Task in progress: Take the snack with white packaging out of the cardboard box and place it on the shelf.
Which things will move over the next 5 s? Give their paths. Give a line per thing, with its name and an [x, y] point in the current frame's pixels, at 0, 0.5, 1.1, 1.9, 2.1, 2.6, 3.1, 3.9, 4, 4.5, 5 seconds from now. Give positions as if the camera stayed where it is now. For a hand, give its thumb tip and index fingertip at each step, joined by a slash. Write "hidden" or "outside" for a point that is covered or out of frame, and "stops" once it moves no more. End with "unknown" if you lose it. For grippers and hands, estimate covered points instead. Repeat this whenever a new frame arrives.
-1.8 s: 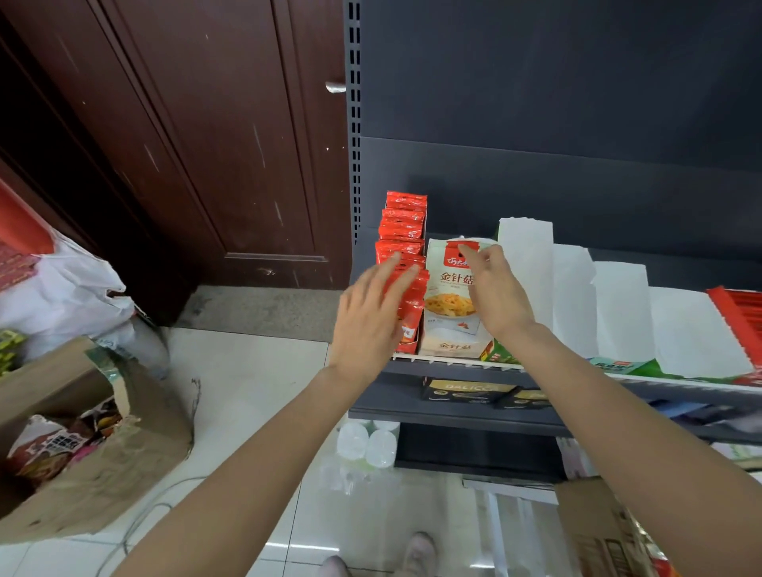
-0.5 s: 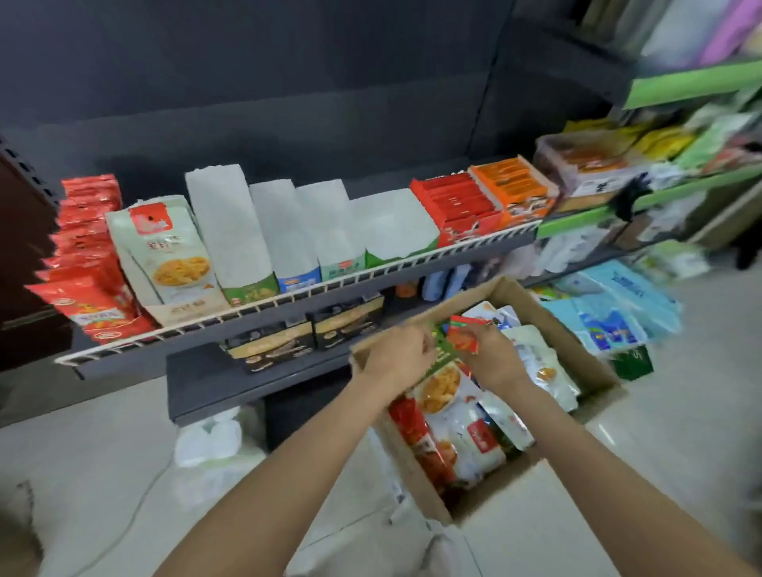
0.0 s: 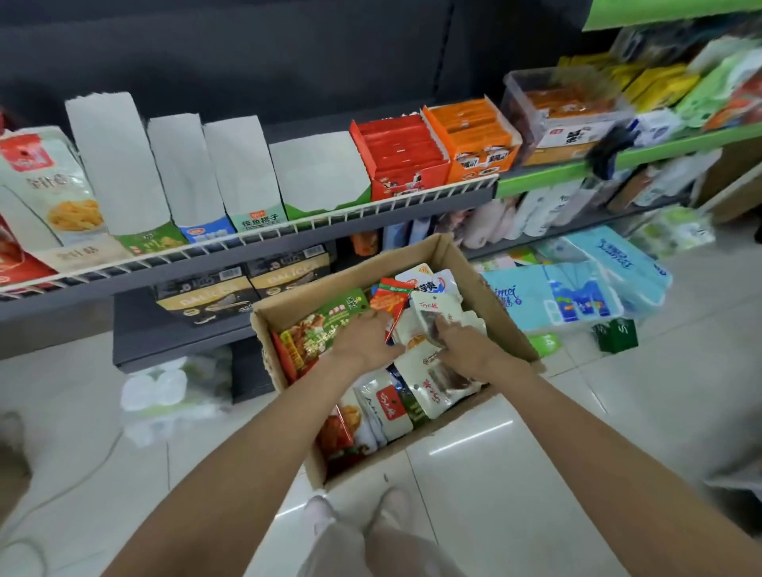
white enoki mushroom snack pouches: [431, 324] [459, 298] [364, 264] outside outside outside [26, 184] [46, 197] [35, 194] [51, 199] [51, 199]
white enoki mushroom snack pouches: hidden hidden hidden hidden hidden hidden hidden hidden hidden [314, 306] [429, 324]
left hand: [402, 344]/[387, 312] [435, 269]/[409, 251] [315, 245]/[298, 237] outside outside outside outside outside outside [158, 201]/[169, 204] [400, 326]/[403, 313]
right hand: [439, 347]/[437, 319] [475, 289]/[469, 275] [401, 258]/[395, 243] [8, 215]/[5, 161] outside/[15, 148] [5, 156]/[10, 138] [31, 162]/[44, 146] [31, 153]/[21, 119] [25, 144]/[15, 119] [220, 215]/[215, 209] [433, 336]/[436, 301]

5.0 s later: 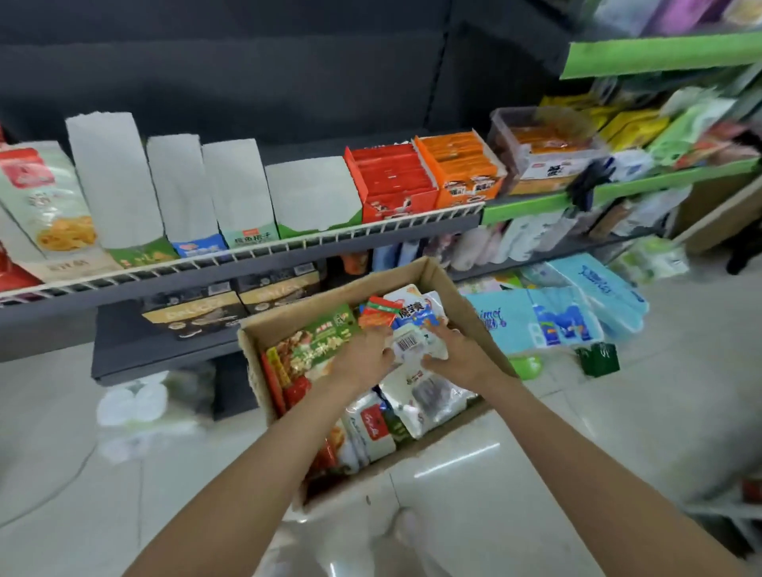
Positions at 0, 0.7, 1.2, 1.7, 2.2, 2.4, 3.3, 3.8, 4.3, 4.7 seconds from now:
white enoki mushroom snack pouches: [417, 347] [433, 361] [471, 337] [474, 334] [427, 310] [376, 308] outside [7, 180] [30, 206] [47, 221]
left hand: [388, 348]/[391, 335] [402, 381]/[386, 338] [418, 388]/[397, 341] [436, 416]/[420, 358] [390, 288]/[391, 295] [337, 269]/[343, 269] outside outside outside outside
right hand: [421, 358]/[424, 324] [443, 354]/[440, 329] [452, 358]/[460, 307] [479, 321]/[468, 288] [455, 285]/[443, 281] [393, 272]/[377, 277] outside [23, 179]/[45, 168] [23, 157]/[33, 155] [32, 173]/[34, 158]

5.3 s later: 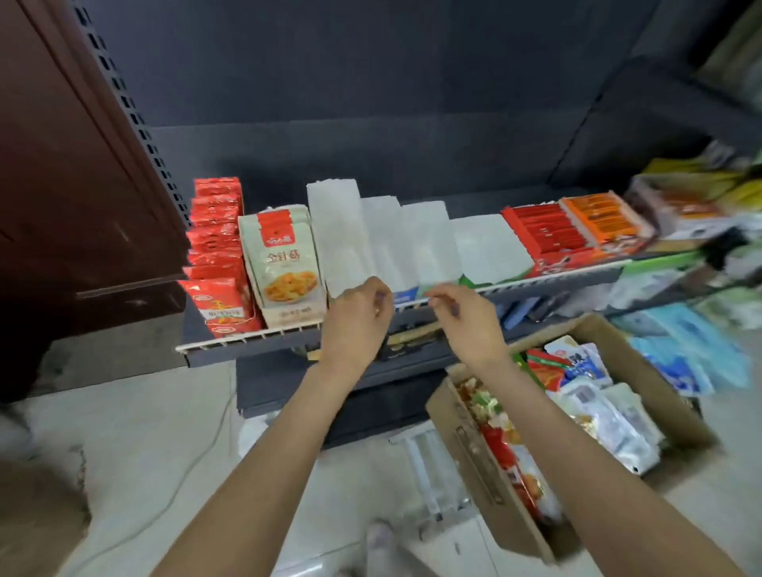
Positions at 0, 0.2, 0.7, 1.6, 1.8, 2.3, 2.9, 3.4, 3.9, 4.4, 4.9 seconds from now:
white enoki mushroom snack pouches: [601, 422] [601, 422] [597, 425] [632, 366] [604, 363] [551, 367] [314, 284] [289, 245] [293, 278] [291, 262] [291, 262]
white enoki mushroom snack pouches: hidden hidden hidden [612, 429] [612, 429] [612, 429] [612, 429] [612, 429] [612, 429] [612, 429] [591, 424]
left hand: [388, 291]/[387, 291] [489, 347]/[489, 346] [596, 464]/[586, 407] [583, 381]/[587, 381] [592, 353]/[589, 354] [547, 347]/[541, 339] [298, 262]/[302, 242] [245, 225]/[269, 209] [255, 238]/[272, 231] [374, 272]/[376, 259] [574, 402]/[553, 366]
right hand: [434, 297]/[424, 291] [530, 377]/[521, 366] [610, 444]/[633, 401] [708, 355]/[710, 370] [663, 402]/[643, 382] [583, 373]/[585, 304] [334, 278]/[322, 246] [301, 248]/[305, 233] [303, 254]/[304, 243] [395, 254]/[384, 256] [602, 412]/[599, 378]

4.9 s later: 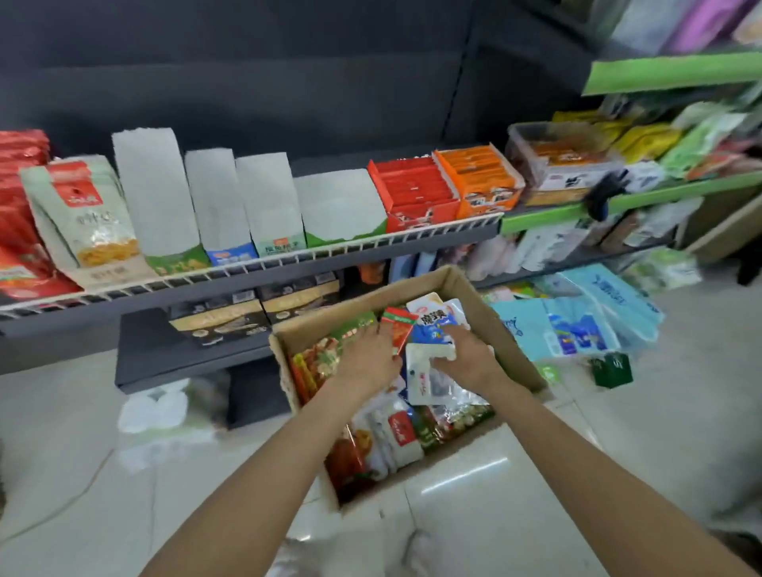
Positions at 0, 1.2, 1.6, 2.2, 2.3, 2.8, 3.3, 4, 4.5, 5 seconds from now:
white enoki mushroom snack pouches: [435, 375] [441, 311] [338, 326] [142, 293] [123, 277] [77, 211] [76, 214] [90, 230] stops
left hand: [398, 351]/[387, 318] [353, 317]/[341, 290] [271, 279]/[286, 278] [24, 282]/[14, 290] [6, 276]/[2, 287] [26, 212]/outside outside [19, 195]/[30, 176] [168, 257]/[183, 249] [382, 370]/[374, 331]
right hand: [430, 361]/[439, 328] [457, 304]/[446, 300] [351, 303]/[333, 304] [123, 266]/[133, 260] [114, 259]/[126, 248] [61, 191]/[68, 176] [66, 192]/[65, 182] [76, 194]/[75, 176] [220, 260]/[211, 255] [431, 363]/[435, 330]

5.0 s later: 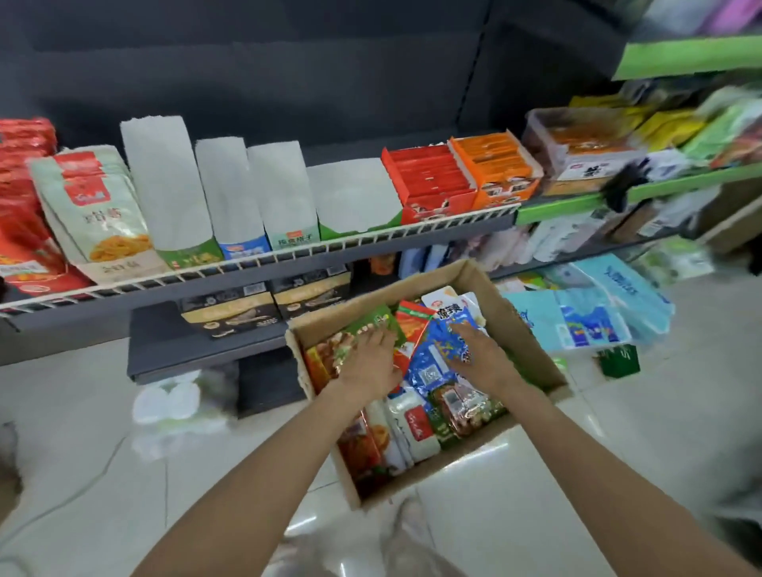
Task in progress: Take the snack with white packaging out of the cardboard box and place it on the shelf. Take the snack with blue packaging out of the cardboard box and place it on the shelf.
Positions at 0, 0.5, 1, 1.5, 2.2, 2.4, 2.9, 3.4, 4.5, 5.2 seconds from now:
red snack packet: [411, 327] [411, 327] [444, 339] [378, 319] [118, 280] [31, 281] outside outside [6, 260] [6, 260]
blue snack packet: [450, 313] [450, 313] [454, 317] [436, 304] [201, 288] [155, 286] [84, 254] [95, 259] [226, 154] [230, 167]
left hand: [398, 364]/[390, 324] [388, 378]/[412, 328] [426, 347]/[427, 341] [377, 314]/[359, 297] [83, 256]/[73, 308] outside outside outside [171, 200]/[160, 161] [184, 142]/[172, 102]
right hand: [448, 358]/[451, 323] [458, 382]/[458, 333] [458, 385]/[460, 337] [455, 272]/[459, 282] [180, 228]/[170, 220] [119, 231]/[111, 226] [23, 203]/[31, 209] [44, 210]/[49, 212] [224, 114]/[211, 119] [213, 131]/[208, 131]

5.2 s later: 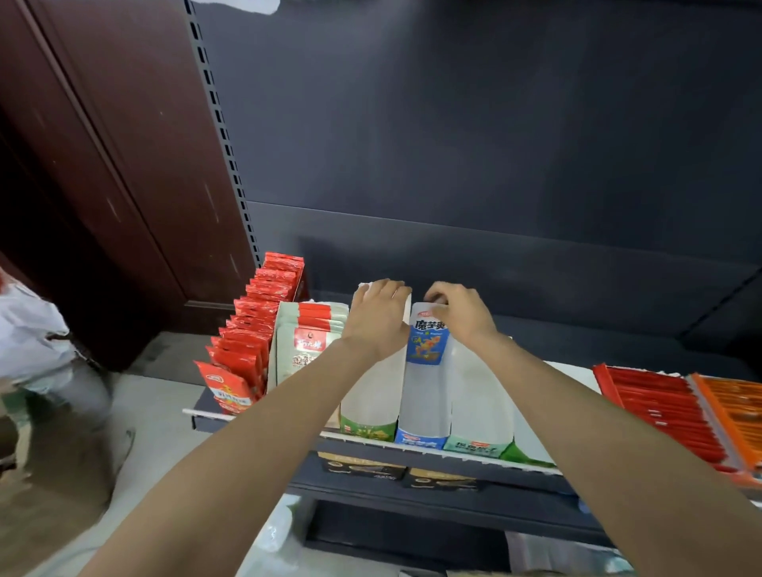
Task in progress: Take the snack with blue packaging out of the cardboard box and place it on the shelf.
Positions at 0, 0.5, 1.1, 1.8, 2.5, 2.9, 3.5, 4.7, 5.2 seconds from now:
bunch of blue snack packets: hidden hidden hidden outside outside outside [535, 573] [441, 326] [432, 349]
left hand: [406, 316]/[409, 276] [402, 310]/[410, 277] [443, 379]/[446, 367] outside outside outside outside/[544, 572] [441, 318]/[432, 281] [424, 306]/[427, 299]
right hand: [432, 306]/[426, 304] [424, 312]/[424, 298] [482, 386]/[471, 375] outside outside outside outside [455, 307]/[454, 298] [455, 322]/[446, 318]

